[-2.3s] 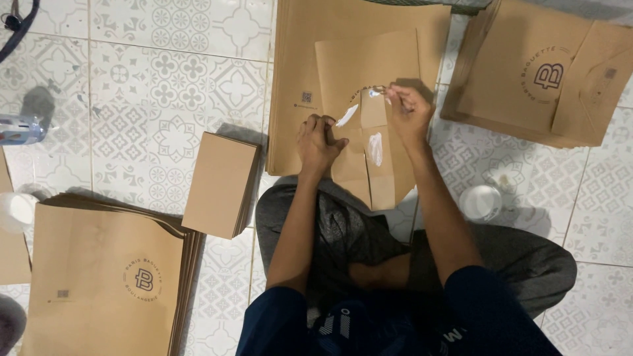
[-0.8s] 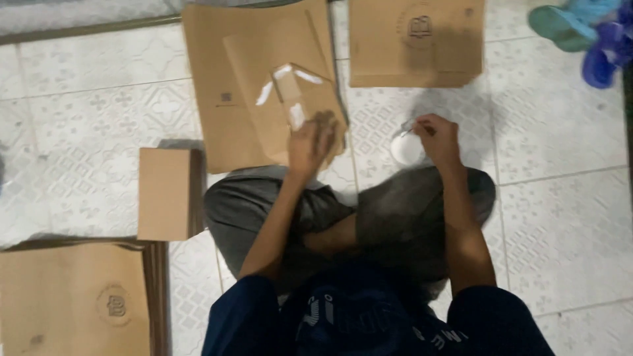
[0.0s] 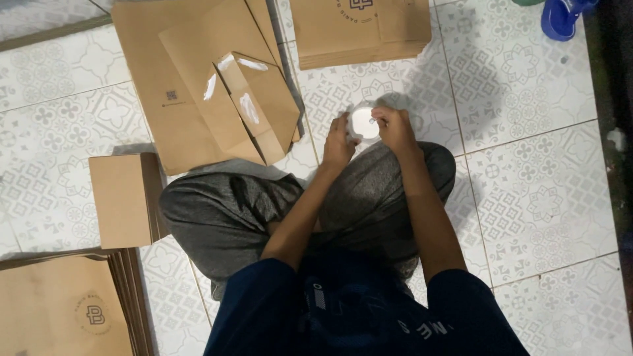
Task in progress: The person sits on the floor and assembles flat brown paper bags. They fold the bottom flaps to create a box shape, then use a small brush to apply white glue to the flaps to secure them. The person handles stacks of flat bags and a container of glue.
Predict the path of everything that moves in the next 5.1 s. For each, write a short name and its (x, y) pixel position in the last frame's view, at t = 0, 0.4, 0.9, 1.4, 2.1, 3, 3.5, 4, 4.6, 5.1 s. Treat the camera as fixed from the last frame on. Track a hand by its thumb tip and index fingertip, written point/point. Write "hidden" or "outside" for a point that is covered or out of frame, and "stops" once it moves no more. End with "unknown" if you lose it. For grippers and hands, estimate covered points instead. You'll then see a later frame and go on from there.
brown paper bag with glued flaps: (228, 84) (232, 81) (229, 75) (232, 77) (234, 83) (237, 85) (240, 85) stops
small glue brush: (376, 120) (386, 112) (380, 101) (321, 102) (283, 113) (245, 138) (230, 141) (227, 136) (263, 140) (267, 141)
left hand: (358, 140)/(349, 114) (297, 153)/(291, 136) (274, 147)/(278, 127) (282, 145)/(272, 126) (281, 145)/(270, 123) (221, 138)/(216, 128) (223, 138)/(221, 128) stops
right hand: (377, 119)/(372, 111) (388, 108)/(387, 103) (383, 95)/(388, 90) (320, 106)/(326, 96) (284, 111)/(284, 105) (247, 136)/(248, 130) (229, 140)/(228, 136) (226, 136)/(226, 132) (264, 137)/(263, 132) (271, 138)/(270, 134)

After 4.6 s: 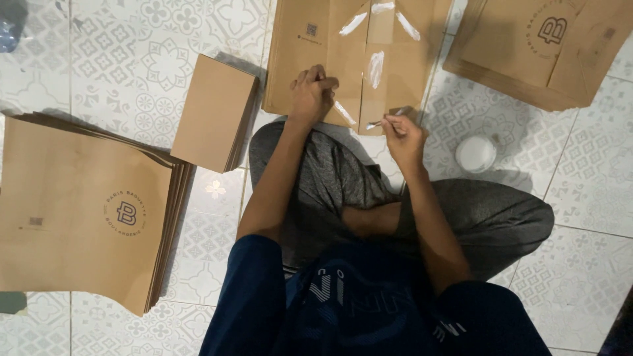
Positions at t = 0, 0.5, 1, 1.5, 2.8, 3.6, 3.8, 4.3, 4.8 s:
brown paper bag with glued flaps: (377, 54) (377, 56) (378, 58) (378, 56) (378, 55) (379, 54) (379, 51) (381, 44) (379, 39)
small glue brush: (381, 123) (386, 126) (382, 125) (409, 118) (377, 125) (453, 136) (491, 149) (490, 158) (492, 160)
left hand: (331, 95)/(335, 88) (331, 94)/(335, 88) (330, 94)/(335, 87) (331, 94)/(336, 87) (330, 95)/(336, 87) (330, 94)/(335, 86) (332, 95)/(338, 87) (383, 122)/(390, 110) (356, 65)/(357, 25)
right hand: (383, 121)/(385, 116) (391, 125)/(394, 121) (384, 124)/(388, 122) (416, 116)/(421, 113) (380, 123)/(382, 120) (466, 136)/(466, 136) (513, 145)/(506, 148) (504, 155)/(515, 147) (410, 81)/(415, 50)

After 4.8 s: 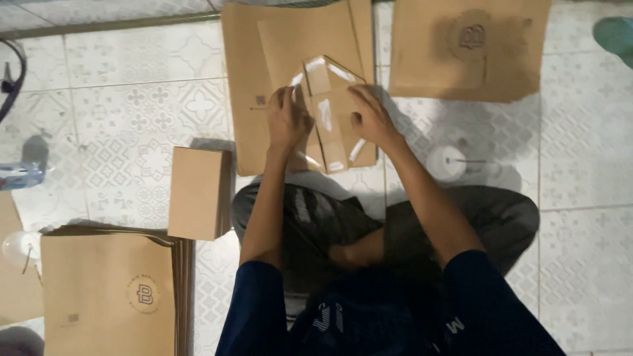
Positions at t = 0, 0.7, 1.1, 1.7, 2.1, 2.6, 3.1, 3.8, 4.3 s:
brown paper bag with glued flaps: (315, 89) (320, 109) (317, 115) (326, 103) (325, 95) (327, 94) (327, 97) (321, 101) (318, 94)
left hand: (305, 114)/(293, 84) (304, 132)/(308, 117) (294, 152)/(298, 126) (304, 140)/(305, 118) (315, 130)/(312, 115) (308, 111)/(308, 103) (314, 105)/(317, 101) (291, 119)/(289, 114) (285, 110)/(286, 107)
right hand: (354, 115)/(348, 89) (349, 120)/(337, 107) (348, 129)/(331, 120) (351, 118)/(347, 107) (336, 127)/(330, 111) (337, 112)/(332, 103) (324, 105)/(325, 103) (306, 112)/(302, 111) (349, 98)/(343, 93)

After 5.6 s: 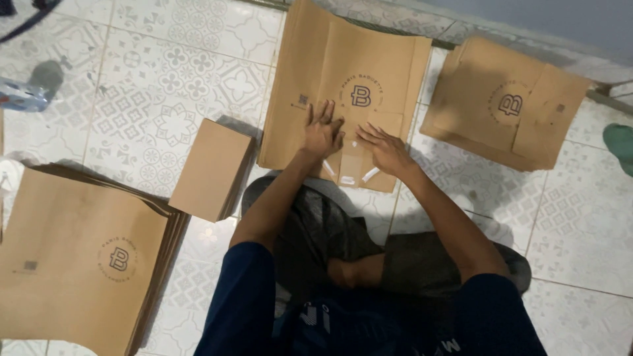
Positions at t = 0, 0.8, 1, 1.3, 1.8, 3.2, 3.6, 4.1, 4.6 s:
left hand: (345, 132)/(344, 119) (331, 181)/(339, 142) (333, 185)/(336, 145) (333, 175)/(337, 143) (330, 184)/(338, 146) (350, 159)/(348, 125) (333, 188)/(346, 147) (334, 179)/(343, 147) (345, 156)/(338, 145)
right hand: (375, 150)/(354, 137) (362, 190)/(373, 159) (363, 184)/(376, 158) (364, 182)/(372, 158) (368, 179)/(373, 158) (359, 166)/(360, 125) (364, 192)/(368, 166) (372, 176)/(372, 151) (379, 155)/(384, 134)

